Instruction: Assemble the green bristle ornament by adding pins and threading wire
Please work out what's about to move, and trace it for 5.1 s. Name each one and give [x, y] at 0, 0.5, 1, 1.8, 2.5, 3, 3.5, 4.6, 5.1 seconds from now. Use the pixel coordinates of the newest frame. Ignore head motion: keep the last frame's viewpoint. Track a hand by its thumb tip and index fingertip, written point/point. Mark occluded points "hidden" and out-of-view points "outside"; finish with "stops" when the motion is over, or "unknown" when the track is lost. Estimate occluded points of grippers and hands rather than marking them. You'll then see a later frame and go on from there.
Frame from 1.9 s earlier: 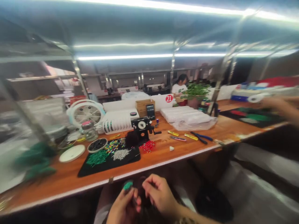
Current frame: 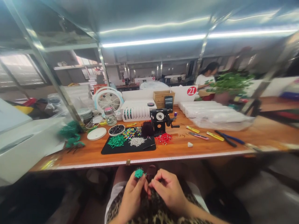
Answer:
green bristle ornament: [139, 174] [143, 176] [127, 169] [140, 176] [138, 175] [140, 179] [144, 186] hidden [135, 180]
left hand: [147, 175]/[146, 187] [149, 179]/[149, 181] [136, 169]/[135, 171] [149, 177]/[147, 190] [145, 178]/[140, 190] [147, 179]/[144, 186] [149, 188]/[151, 191] unknown
right hand: [151, 180]/[155, 186] [148, 178]/[150, 181] [152, 194]/[156, 200] [152, 179]/[151, 191] [151, 192]/[151, 196] [149, 181]/[151, 187] [148, 187]/[147, 192] [147, 192]/[146, 189] [152, 182]/[154, 192]

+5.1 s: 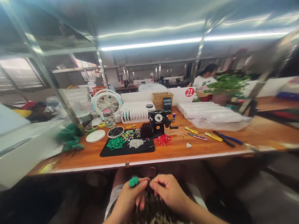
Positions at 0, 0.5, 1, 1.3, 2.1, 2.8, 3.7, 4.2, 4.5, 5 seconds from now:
green bristle ornament: [134, 182] [130, 187] [126, 194] [117, 165] [130, 184] [131, 189] [140, 182] [135, 178] [134, 178] [139, 185]
right hand: [151, 184]/[153, 195] [159, 203]/[163, 210] [163, 196]/[156, 181] [143, 192]/[150, 197] [148, 178]/[150, 186] [146, 179]/[149, 188] [145, 180]/[147, 187] [145, 181]/[149, 190] [144, 184]/[147, 192] [143, 184]/[142, 188]

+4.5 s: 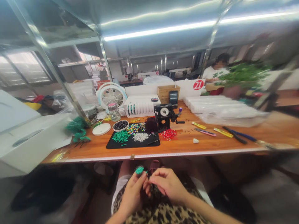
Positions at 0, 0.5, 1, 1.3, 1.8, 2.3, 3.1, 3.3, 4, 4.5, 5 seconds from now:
green bristle ornament: [139, 170] [144, 178] [136, 169] [146, 173] [141, 171] [142, 170] [146, 175] [131, 168] [144, 171] [139, 170] [139, 169]
left hand: [147, 173]/[144, 183] [152, 177]/[149, 183] [144, 168]/[143, 172] [153, 175]/[152, 182] [148, 172]/[145, 182] [149, 173]/[145, 183] [150, 174]/[148, 181] [141, 167]/[138, 176] [152, 172]/[150, 182] [148, 171]/[147, 180] [147, 170]/[146, 181]
right hand: [149, 177]/[152, 184] [148, 176]/[147, 180] [154, 181]/[158, 186] [150, 170]/[152, 176] [152, 179]/[152, 185] [154, 184]/[156, 184] [151, 186]/[152, 190] [154, 192]/[155, 195] [153, 170]/[155, 177] [153, 170]/[153, 177] [153, 169]/[153, 174]

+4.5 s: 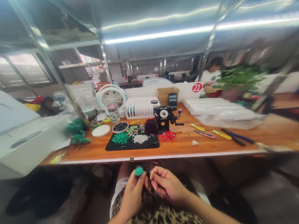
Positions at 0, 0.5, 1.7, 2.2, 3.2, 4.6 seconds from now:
green bristle ornament: [139, 172] [138, 171] [142, 178] [143, 175] [144, 175] [144, 180]
left hand: [148, 173]/[146, 182] [147, 172]/[146, 183] [147, 179]/[146, 183] stops
right hand: [152, 172]/[152, 179] [153, 171]/[153, 176] [153, 173]/[150, 178] [149, 184]/[148, 189] [151, 173]/[153, 179] [152, 174]/[147, 177]

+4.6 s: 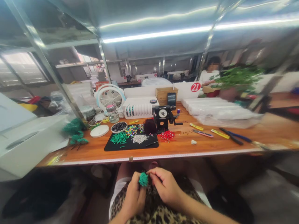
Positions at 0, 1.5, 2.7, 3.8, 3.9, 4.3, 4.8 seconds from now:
green bristle ornament: [143, 180] [142, 178] [129, 180] [132, 167] [129, 162] [117, 125] [120, 123]
left hand: [147, 178]/[145, 185] [151, 179]/[144, 184] [142, 172]/[138, 180] [145, 163]/[144, 169] [138, 152]/[138, 158] [121, 125]/[119, 127] [123, 121]/[122, 123]
right hand: [151, 174]/[146, 177] [152, 189]/[154, 195] [157, 196]/[158, 201] [144, 167]/[146, 171] [146, 164]/[149, 169] [149, 151]/[151, 155] [151, 148]/[154, 151]

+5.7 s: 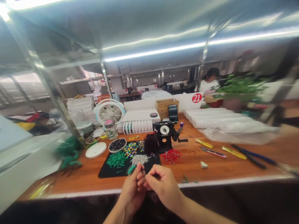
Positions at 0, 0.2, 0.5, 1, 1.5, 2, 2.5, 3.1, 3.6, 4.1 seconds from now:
green bristle ornament: [132, 170] [131, 170] [131, 170] [131, 173] [132, 175] [144, 171] [144, 170] [146, 168] [146, 170] [147, 173]
left hand: [138, 163]/[143, 168] [137, 163]/[143, 167] [140, 162]/[144, 169] [141, 164]/[146, 167] [144, 164]/[144, 173] [154, 173]/[151, 179] [152, 172]/[152, 180] [153, 172]/[151, 178] [154, 173]/[151, 179] [152, 175]/[149, 181]
right hand: [148, 176]/[149, 181] [146, 178]/[147, 183] [145, 176]/[147, 182] [146, 169]/[149, 179] [150, 168]/[150, 175] [151, 168]/[151, 173] [153, 169]/[154, 176] [154, 178]/[154, 184] [154, 173]/[154, 180] [155, 180]/[158, 188]

